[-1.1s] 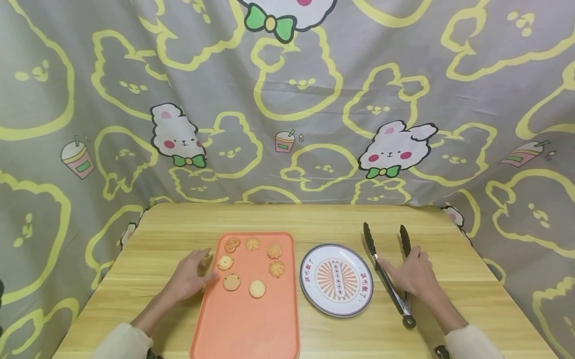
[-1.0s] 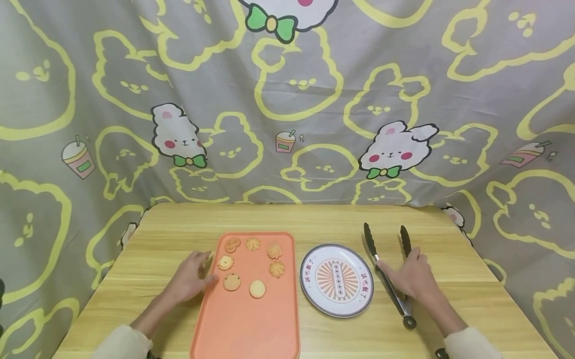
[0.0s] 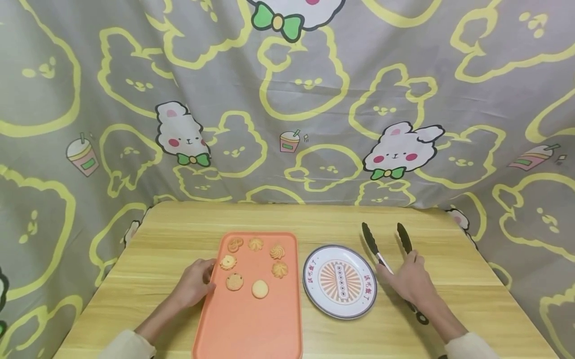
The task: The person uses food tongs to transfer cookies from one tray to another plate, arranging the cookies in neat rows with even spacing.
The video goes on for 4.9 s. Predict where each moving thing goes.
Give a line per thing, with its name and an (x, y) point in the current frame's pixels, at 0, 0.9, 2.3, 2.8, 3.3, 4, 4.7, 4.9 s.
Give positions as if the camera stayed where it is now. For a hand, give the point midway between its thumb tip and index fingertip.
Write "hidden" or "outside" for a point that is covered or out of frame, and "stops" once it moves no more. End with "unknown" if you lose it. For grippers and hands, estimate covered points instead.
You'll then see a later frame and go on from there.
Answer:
black-tipped metal tongs: (395, 271) (377, 256) (319, 263) (317, 261) (323, 258) (354, 266) (370, 274) (371, 275)
brown ridged round cookie: (278, 251) (278, 251) (278, 251) (279, 251) (288, 248) (312, 250) (327, 257) (328, 258)
right hand: (401, 260) (368, 245) (306, 262) (305, 261) (311, 258) (345, 266) (360, 273) (362, 275)

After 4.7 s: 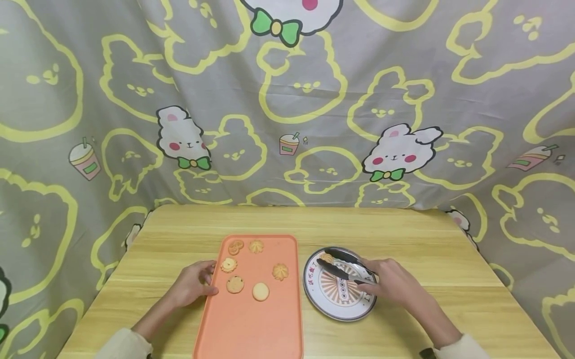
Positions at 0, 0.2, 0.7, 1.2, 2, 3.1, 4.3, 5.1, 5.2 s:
black-tipped metal tongs: (370, 275) (371, 276) (363, 273) (338, 273) (320, 281) (336, 273) (388, 276) stops
brown swirl flower cookie: (280, 271) (280, 271) (280, 271) (280, 271) (280, 271) (291, 264) (341, 259) stops
right hand: (360, 275) (362, 276) (353, 272) (328, 276) (311, 284) (324, 277) (379, 277) stops

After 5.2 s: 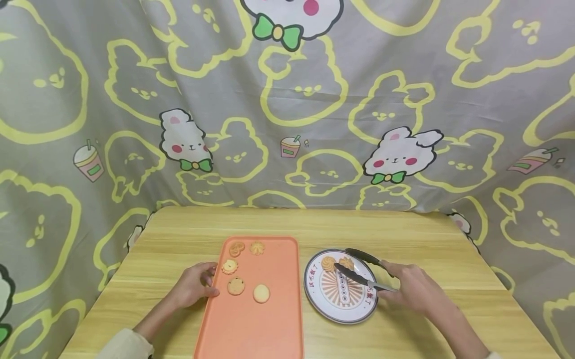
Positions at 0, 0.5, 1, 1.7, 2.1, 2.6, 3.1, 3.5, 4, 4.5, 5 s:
black-tipped metal tongs: (391, 278) (362, 273) (320, 273) (306, 293) (308, 296) (308, 297) (312, 295) (318, 290) (341, 287) (364, 288) (370, 295)
pale plain round cookie: (261, 293) (261, 293) (261, 293) (261, 293) (261, 293) (264, 295) (264, 292) (267, 285) (290, 275) (312, 272) (317, 279)
right hand: (381, 280) (352, 272) (311, 275) (295, 297) (295, 301) (294, 301) (297, 300) (303, 294) (327, 290) (351, 289) (356, 296)

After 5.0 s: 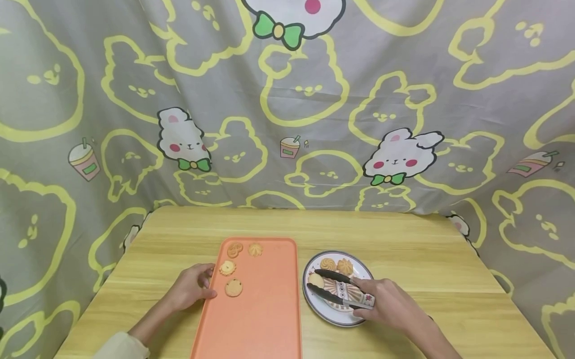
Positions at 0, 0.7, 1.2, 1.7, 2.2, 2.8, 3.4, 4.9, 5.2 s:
black-tipped metal tongs: (369, 297) (344, 285) (316, 272) (298, 266) (293, 265) (292, 264) (303, 268) (387, 301) (387, 302)
golden swirl flower cookie: (255, 249) (255, 249) (255, 249) (255, 249) (255, 249) (256, 250) (261, 254) (337, 275) (337, 277)
right hand: (355, 298) (335, 287) (306, 273) (286, 268) (282, 276) (281, 270) (289, 269) (381, 302) (380, 304)

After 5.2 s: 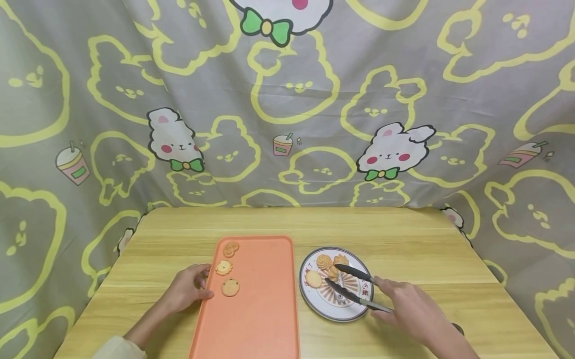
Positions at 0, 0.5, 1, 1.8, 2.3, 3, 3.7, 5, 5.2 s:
black-tipped metal tongs: (382, 297) (379, 298) (356, 286) (297, 288) (280, 291) (278, 290) (297, 285) (388, 284) (397, 288)
tan round cookie with dark specks: (230, 287) (230, 287) (230, 287) (230, 287) (230, 287) (232, 285) (249, 276) (337, 263) (345, 267)
right hand: (375, 299) (371, 298) (347, 286) (285, 290) (268, 292) (262, 295) (284, 287) (379, 285) (388, 291)

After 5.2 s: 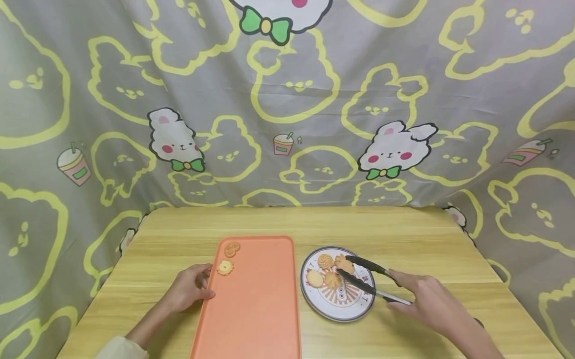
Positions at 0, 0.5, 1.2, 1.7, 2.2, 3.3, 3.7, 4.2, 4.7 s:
black-tipped metal tongs: (398, 288) (405, 298) (403, 296) (369, 276) (314, 271) (271, 275) (267, 273) (267, 273) (277, 274)
tan round cookie with dark specks: (346, 266) (354, 276) stops
right hand: (390, 290) (396, 301) (394, 299) (359, 276) (305, 274) (260, 279) (256, 284) (256, 283) (265, 277)

